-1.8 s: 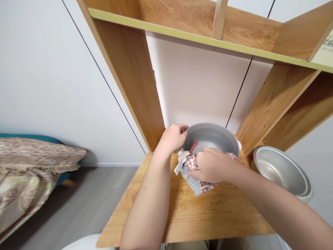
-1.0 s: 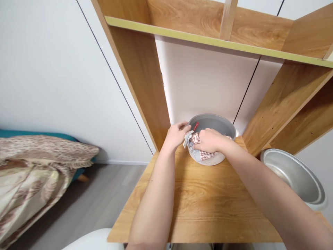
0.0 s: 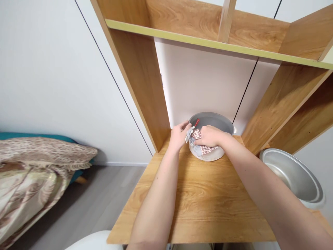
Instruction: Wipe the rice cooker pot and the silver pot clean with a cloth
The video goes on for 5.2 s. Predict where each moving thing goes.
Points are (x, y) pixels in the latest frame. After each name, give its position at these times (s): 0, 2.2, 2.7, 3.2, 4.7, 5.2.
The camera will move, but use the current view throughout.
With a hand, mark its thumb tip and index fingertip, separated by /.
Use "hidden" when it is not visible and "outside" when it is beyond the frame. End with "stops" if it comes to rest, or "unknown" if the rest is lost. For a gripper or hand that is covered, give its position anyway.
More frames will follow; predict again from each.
patterned cleaning cloth: (199, 142) hidden (222, 206) (210, 233) (192, 228) (192, 230)
silver metal pot: (291, 177) (248, 204) (223, 203) (224, 197) (221, 190) (222, 189)
left hand: (194, 123)/(192, 121) (225, 193)/(213, 205) (205, 192)/(196, 213) (193, 171)/(194, 171) (205, 167)/(201, 165) (206, 167)/(200, 164)

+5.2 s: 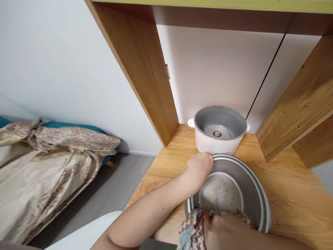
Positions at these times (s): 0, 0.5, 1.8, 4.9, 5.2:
right hand: (196, 244)/(200, 236) (204, 247)/(204, 240) outside outside outside

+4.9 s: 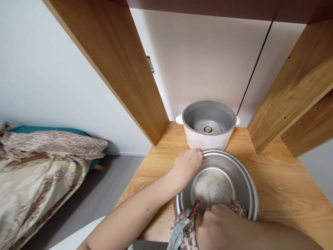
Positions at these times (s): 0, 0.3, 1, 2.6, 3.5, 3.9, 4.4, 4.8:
right hand: outside/(199, 245) outside/(197, 248) (183, 247)/(192, 242) outside/(191, 238) outside/(203, 246) outside/(201, 245) outside/(202, 247) outside/(201, 245)

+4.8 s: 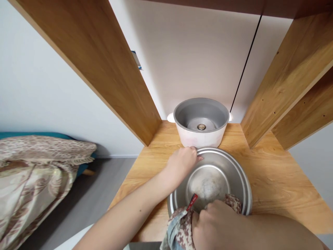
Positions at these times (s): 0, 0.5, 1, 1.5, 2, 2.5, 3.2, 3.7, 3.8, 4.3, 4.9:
right hand: outside/(198, 241) outside/(190, 236) outside/(187, 233) outside/(190, 236) outside/(189, 233) outside/(189, 234) outside/(192, 232) outside/(187, 232) outside/(191, 233) outside/(191, 232) outside/(191, 236)

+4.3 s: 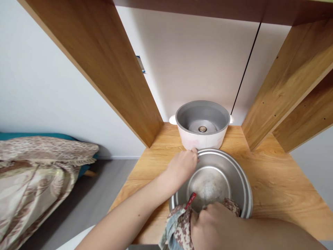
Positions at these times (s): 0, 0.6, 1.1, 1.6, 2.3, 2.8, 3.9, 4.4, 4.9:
left hand: (194, 159)/(192, 156) (195, 160)/(192, 156) (195, 159)/(192, 157) (190, 160)/(189, 159) (184, 161)/(187, 161) (185, 159)/(188, 159) stops

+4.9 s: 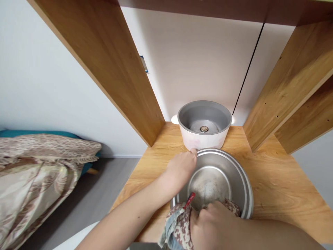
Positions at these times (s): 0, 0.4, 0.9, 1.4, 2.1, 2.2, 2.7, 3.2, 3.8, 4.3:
patterned cleaning cloth: (180, 225) (180, 224) (180, 224) (180, 224) (179, 221) stops
right hand: outside/(191, 235) outside/(189, 232) outside/(191, 229) outside/(192, 227) outside/(190, 227) outside/(189, 227) outside/(188, 225) outside/(190, 226) stops

